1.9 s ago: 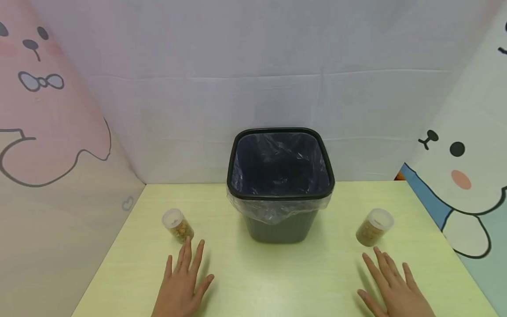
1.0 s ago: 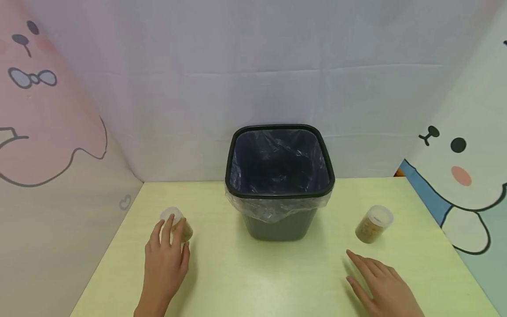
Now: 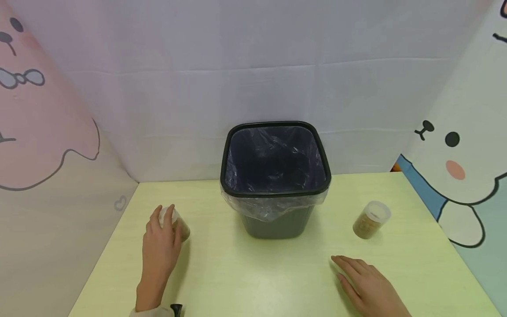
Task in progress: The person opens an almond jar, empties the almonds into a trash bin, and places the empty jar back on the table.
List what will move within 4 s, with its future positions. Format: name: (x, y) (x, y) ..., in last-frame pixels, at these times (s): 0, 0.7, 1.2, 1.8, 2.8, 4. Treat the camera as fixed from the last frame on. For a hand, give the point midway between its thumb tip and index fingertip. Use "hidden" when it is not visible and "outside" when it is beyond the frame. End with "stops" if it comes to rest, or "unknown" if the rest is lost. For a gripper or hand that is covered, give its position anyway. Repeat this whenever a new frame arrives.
clear jar of almonds: (180, 227) (179, 231) (187, 234) (211, 248) (261, 247) (288, 253)
translucent round jar lid: (167, 216) (169, 224) (178, 227) (200, 239) (248, 237) (267, 244)
left hand: (174, 216) (173, 222) (181, 226) (204, 238) (253, 240) (271, 243)
right hand: (333, 267) (331, 269) (321, 271) (305, 280) (289, 260) (283, 251)

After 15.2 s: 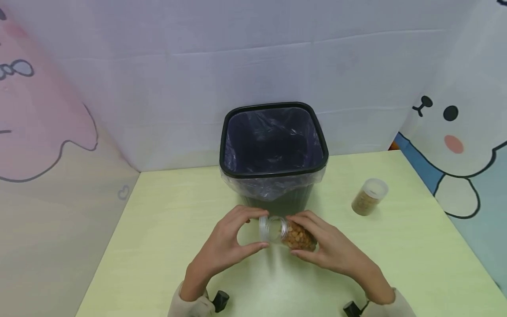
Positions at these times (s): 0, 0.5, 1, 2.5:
clear jar of almonds: (293, 234) (304, 236) (301, 236) (361, 201)
translucent round jar lid: (263, 229) (254, 235) (243, 249) (237, 253)
left hand: (266, 230) (255, 237) (244, 249) (230, 224)
right hand: (287, 236) (299, 240) (297, 240) (355, 207)

